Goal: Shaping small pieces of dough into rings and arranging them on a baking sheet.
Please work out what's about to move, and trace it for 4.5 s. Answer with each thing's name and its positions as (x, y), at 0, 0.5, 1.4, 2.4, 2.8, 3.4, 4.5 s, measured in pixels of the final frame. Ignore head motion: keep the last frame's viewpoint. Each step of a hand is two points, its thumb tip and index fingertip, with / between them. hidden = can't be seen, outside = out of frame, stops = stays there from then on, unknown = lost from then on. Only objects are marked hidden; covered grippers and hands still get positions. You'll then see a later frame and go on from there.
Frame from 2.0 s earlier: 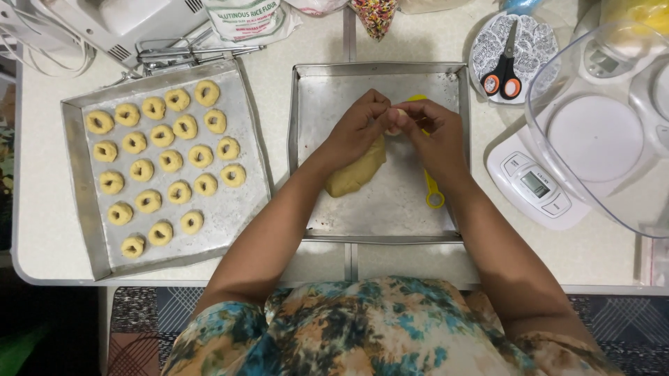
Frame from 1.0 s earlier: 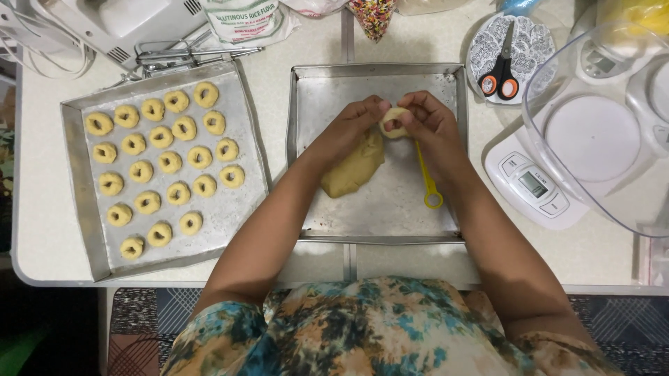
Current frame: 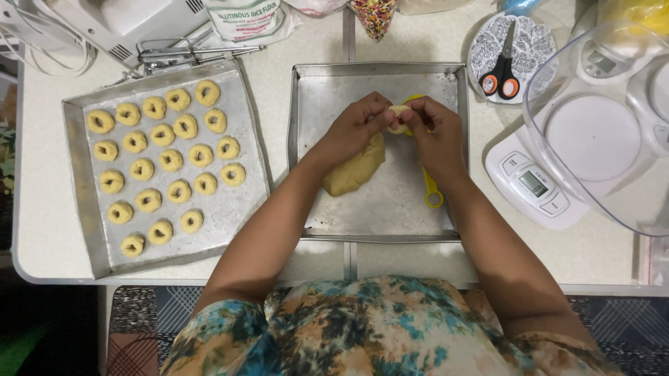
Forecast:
dough ring: (398, 118) (403, 121) (395, 119) (396, 121) (401, 131) (401, 114) (394, 114)
left hand: (394, 111)/(397, 130) (400, 116)/(401, 131) (387, 101)/(396, 117) (389, 106)/(395, 125) (398, 120)/(401, 134) (402, 120)/(406, 123) (384, 101)/(393, 126)
right hand: (403, 106)/(399, 112) (407, 108)/(401, 110) (409, 106)/(396, 105) (409, 105)/(397, 122) (403, 114)/(400, 130) (420, 97)/(408, 114) (405, 109)/(398, 113)

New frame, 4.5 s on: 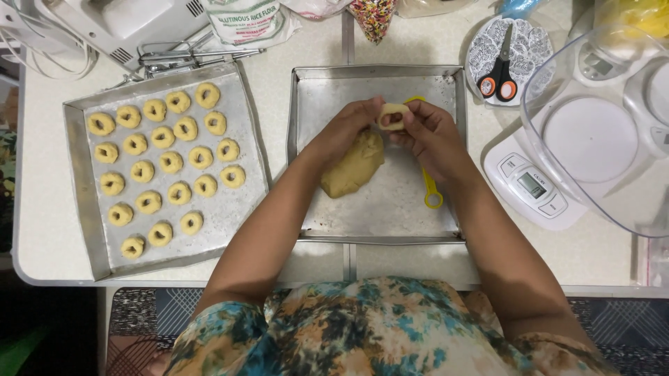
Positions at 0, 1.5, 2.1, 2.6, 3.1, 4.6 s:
dough ring: (392, 117) (382, 103) (213, 216) (218, 215) stops
yellow plastic spatula: (426, 175) (426, 175) (426, 175) (426, 175) (411, 126) (389, 141)
left hand: (382, 104)/(391, 129) (380, 100)/(378, 94) (203, 219)/(206, 210) (231, 226)/(206, 203) (365, 151)/(347, 127) (379, 154)/(378, 153)
right hand: (403, 111)/(396, 115) (401, 107)/(405, 94) (402, 112)/(406, 96) (406, 114)/(407, 98) (409, 123)/(416, 106) (395, 142)/(393, 138)

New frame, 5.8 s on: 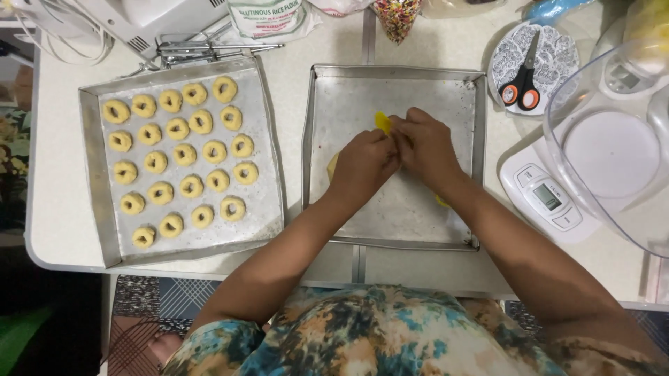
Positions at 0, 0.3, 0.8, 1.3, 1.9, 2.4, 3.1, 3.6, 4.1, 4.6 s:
yellow plastic spatula: (385, 125) (406, 148) (448, 141) (447, 107) stops
small dough ball: hidden hidden (423, 151) (402, 158) (418, 119) (410, 130) (410, 125) (414, 120) (415, 126) (411, 129)
left hand: (393, 158)/(390, 158) (392, 157)/(389, 157) (406, 172)/(407, 142) (397, 169)/(397, 150) (412, 130)/(408, 117) (408, 141)/(412, 108) (402, 124)/(403, 117) (417, 132)/(410, 115) (412, 138)/(412, 99) (401, 131)/(397, 128)
right hand: (394, 131)/(397, 142) (414, 146)/(413, 152) (447, 108)/(463, 86) (422, 162)/(415, 161) (413, 120)/(421, 104) (417, 118)/(413, 111) (408, 128)/(404, 131) (408, 123)/(419, 107) (423, 117)/(428, 110) (407, 132)/(406, 117)

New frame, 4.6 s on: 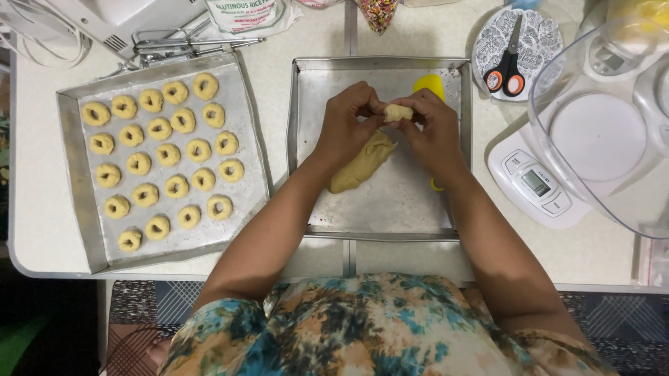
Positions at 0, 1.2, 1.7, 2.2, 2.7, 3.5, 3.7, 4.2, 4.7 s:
small dough ball: (397, 113) (396, 107) (399, 108) (400, 104) (402, 106) (394, 103) (399, 99) (393, 103) (400, 99)
left hand: (387, 115)/(383, 112) (396, 114)/(391, 103) (389, 112)/(388, 104) (398, 107)/(393, 100) (394, 109)/(391, 100) (386, 105)/(385, 99) (394, 106)/(390, 96) (395, 102)/(394, 86) (397, 108)/(398, 84)
right hand: (394, 116)/(392, 102) (405, 96)/(404, 86) (392, 111)/(392, 106) (401, 102)/(402, 94) (413, 97)/(415, 90) (383, 117)/(390, 94) (400, 104)/(405, 85) (395, 108)/(403, 87) (401, 103)/(408, 87)

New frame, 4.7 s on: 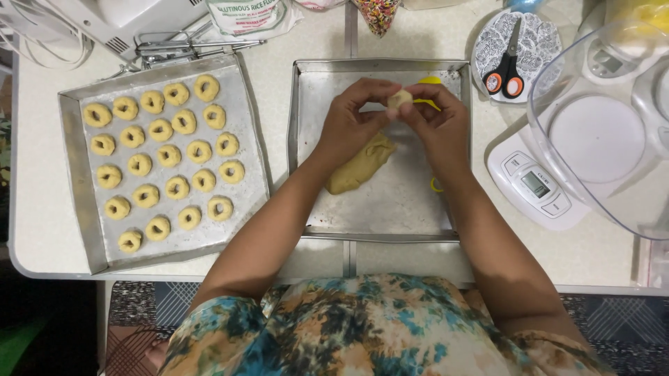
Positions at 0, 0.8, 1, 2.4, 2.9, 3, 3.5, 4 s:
small dough ball: (399, 101) (397, 103) (389, 110) (579, 88) (611, 134) stops
left hand: (397, 110)/(397, 87) (394, 103)/(393, 95) (389, 101)/(392, 98) (390, 106)/(391, 104) (388, 109)/(391, 107) (388, 108)/(391, 107) (380, 104)/(387, 103) (381, 106)/(389, 106)
right hand: (401, 105)/(407, 90) (397, 107)/(399, 93) (388, 114)/(389, 99) (563, 103)/(581, 69) (605, 122)/(639, 83) (584, 94)/(607, 70) (404, 114)/(395, 111) (404, 116)/(396, 115)

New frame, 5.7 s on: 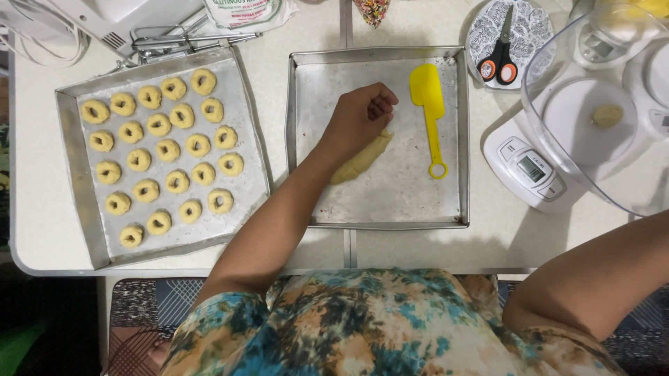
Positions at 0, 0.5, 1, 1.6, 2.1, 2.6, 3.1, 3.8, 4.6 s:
yellow plastic spatula: (431, 115) (431, 115) (431, 115) (431, 115) (431, 115) (426, 100) (417, 104) (409, 116) (401, 116)
small dough ball: (606, 116) (606, 116) (606, 116) (620, 105) (401, 111) (387, 116) (387, 117) (388, 116) (383, 115)
left hand: (388, 118)/(394, 106) (388, 119)/(395, 108) (389, 117)/(397, 111) (395, 109)/(397, 107) (407, 126)/(408, 105) (394, 123)/(401, 108) (399, 126)/(396, 113) (394, 126)/(390, 120) (394, 128)/(386, 122)

